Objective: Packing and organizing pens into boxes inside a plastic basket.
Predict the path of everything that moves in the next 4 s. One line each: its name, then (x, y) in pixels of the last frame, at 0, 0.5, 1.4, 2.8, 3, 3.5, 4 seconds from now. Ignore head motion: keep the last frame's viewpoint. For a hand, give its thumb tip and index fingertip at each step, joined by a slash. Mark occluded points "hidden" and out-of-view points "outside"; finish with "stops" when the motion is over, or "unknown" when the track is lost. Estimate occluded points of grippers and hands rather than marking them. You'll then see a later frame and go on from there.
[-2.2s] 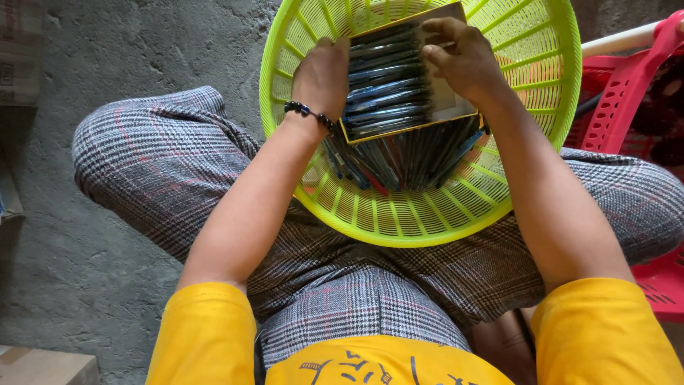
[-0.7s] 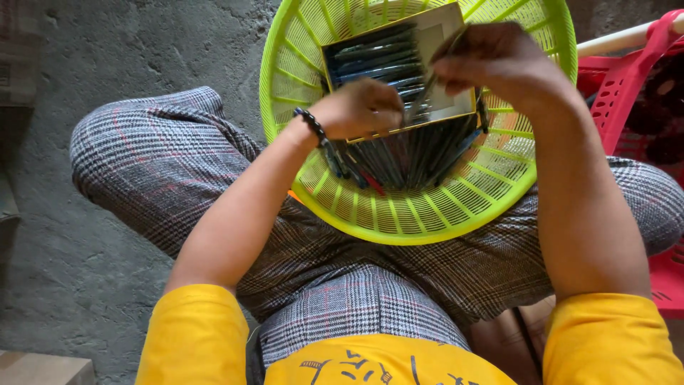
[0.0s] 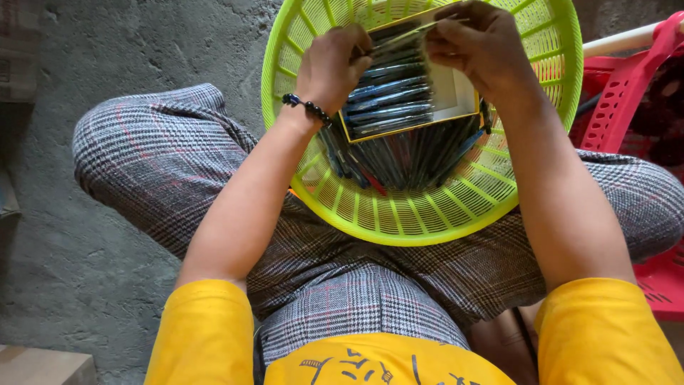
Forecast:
black pen: (406, 35) (389, 50) hidden hidden hidden hidden hidden
left hand: (368, 58)/(365, 48) (334, 69)/(336, 45) (387, 181)/(384, 176) (349, 49)/(348, 48) (344, 67)/(349, 59) (342, 69)/(344, 67) (342, 68)/(346, 62)
right hand: (446, 22)/(440, 18) (430, 45)/(424, 37) (420, 160)/(407, 165) (438, 44)/(435, 37) (430, 51)/(429, 46) (427, 59)/(420, 48) (422, 72)/(429, 49)

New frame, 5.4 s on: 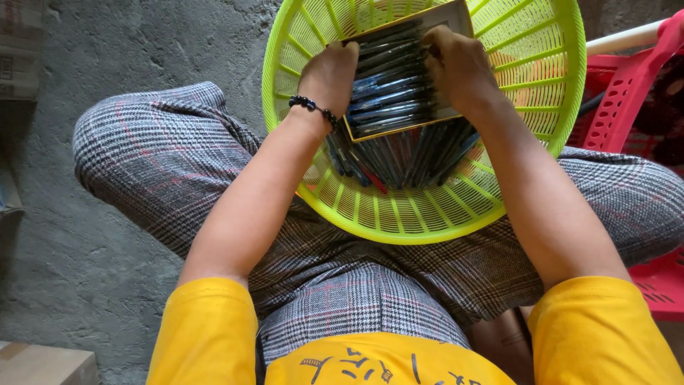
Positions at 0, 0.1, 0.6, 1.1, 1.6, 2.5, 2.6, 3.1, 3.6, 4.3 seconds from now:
black pen: hidden hidden hidden hidden (386, 160) (396, 72) (395, 72) (393, 68) hidden hidden
left hand: (338, 66)/(343, 60) (335, 68)/(340, 50) (346, 64)/(349, 60) (382, 171)/(383, 169) (386, 152)/(389, 150) (352, 76)/(355, 73) (351, 77)/(358, 71) (345, 83)/(354, 73) (386, 179)/(394, 174) (381, 169)/(382, 170)
right hand: (427, 58)/(428, 43) (427, 57)/(431, 37) (428, 57)/(432, 43) (421, 158)/(402, 161) (405, 177)/(402, 175) (426, 68)/(427, 57) (427, 67)/(428, 56) (429, 67)/(425, 58) (418, 162)/(408, 163) (434, 185)/(422, 185)

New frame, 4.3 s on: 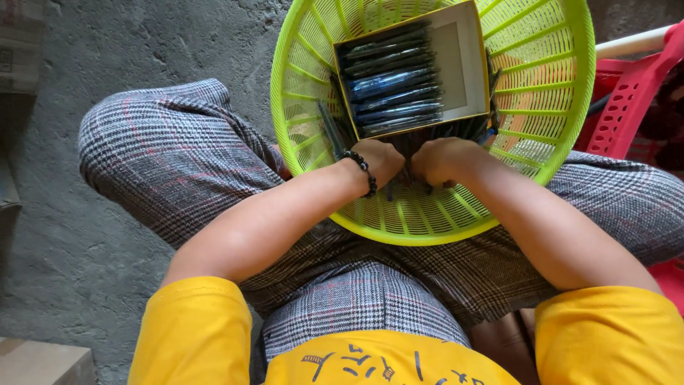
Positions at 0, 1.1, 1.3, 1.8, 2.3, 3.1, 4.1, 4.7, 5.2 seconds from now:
left hand: (386, 168)/(385, 169) (364, 81)/(365, 76) (360, 89)/(367, 81) (362, 92)/(368, 80) (385, 182)/(383, 171) (371, 94)/(373, 90) (353, 100)/(360, 94) (386, 186)/(384, 173) (388, 189)/(382, 175)
right hand: (439, 185)/(426, 185) (437, 73)/(439, 63) (433, 80)/(436, 74) (434, 77)/(438, 75) (421, 178)/(415, 180) (433, 100)/(436, 86) (431, 97)/(435, 89) (431, 165)/(418, 168) (416, 184)/(416, 184)

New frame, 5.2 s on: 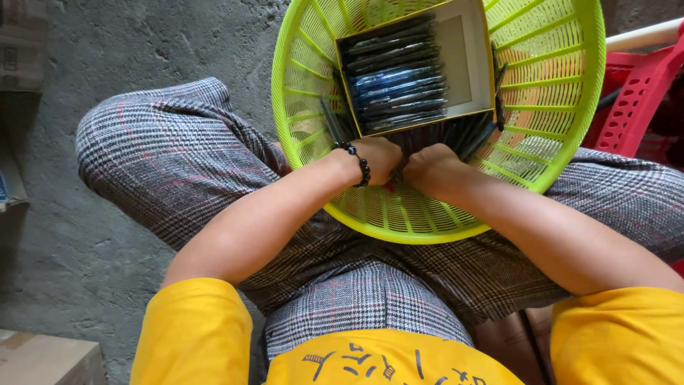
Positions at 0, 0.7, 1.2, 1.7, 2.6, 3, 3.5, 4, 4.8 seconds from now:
black pen: (398, 171) (435, 89) (413, 95) (409, 98) hidden hidden hidden hidden hidden
black pen: hidden hidden hidden hidden hidden (401, 166) (397, 168) (422, 90) (405, 32)
left hand: (392, 186)/(386, 172) (405, 116)/(407, 102) (371, 103)/(377, 102) (366, 103)/(377, 95) (382, 166)/(381, 163) (394, 172)/(401, 152) (390, 173)/(387, 161) (388, 102)/(388, 92) (344, 47)/(354, 27)
right hand: (420, 181)/(421, 182) (471, 78)/(467, 65) (440, 99)/(445, 95) (439, 101)/(441, 98) (415, 158)/(409, 161) (420, 178)/(416, 170) (417, 184)/(411, 182) (453, 95)/(457, 80) (445, 39)/(444, 17)

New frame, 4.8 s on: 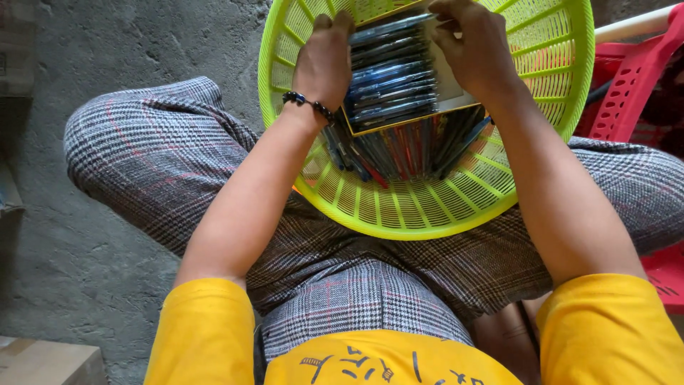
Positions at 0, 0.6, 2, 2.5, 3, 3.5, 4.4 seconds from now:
black pen: hidden hidden hidden (389, 164) (395, 166) (411, 62) (385, 25)
left hand: (333, 43)/(342, 21) (339, 58)/(344, 29) (388, 180)/(387, 148) (384, 152)/(387, 142) (390, 158)/(394, 144) (380, 80)/(378, 71) (329, 55)/(337, 32)
right hand: (433, 31)/(432, 9) (423, 40)/(423, 1) (413, 179)/(408, 175) (400, 179)/(396, 175) (424, 181)/(411, 178) (451, 58)/(444, 49) (424, 43)/(423, 2)

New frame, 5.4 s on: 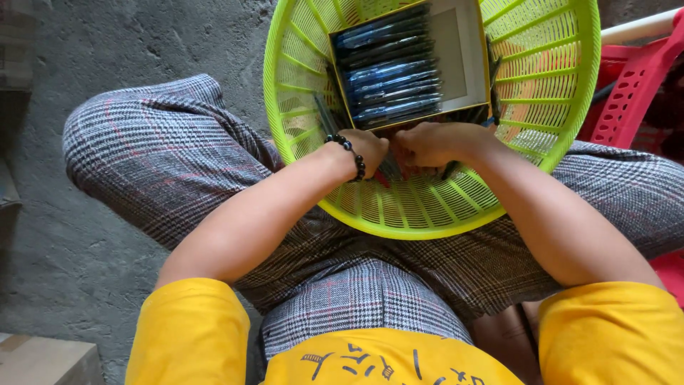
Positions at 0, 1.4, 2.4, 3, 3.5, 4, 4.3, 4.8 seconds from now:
black pen: hidden (423, 73) (399, 46) hidden hidden hidden hidden hidden
left hand: (367, 163)/(374, 152) (411, 91)/(411, 81) (351, 55)/(356, 50) (378, 129)/(381, 134) (373, 155)/(376, 146) (375, 158)/(375, 151) (373, 162)/(371, 158) (369, 170)/(366, 163)
right hand: (408, 162)/(403, 154) (457, 61)/(444, 58) (442, 42)/(438, 31) (406, 130)/(407, 125) (400, 168)/(403, 171) (389, 172)/(393, 179) (384, 180)/(385, 185) (390, 175)/(397, 175)

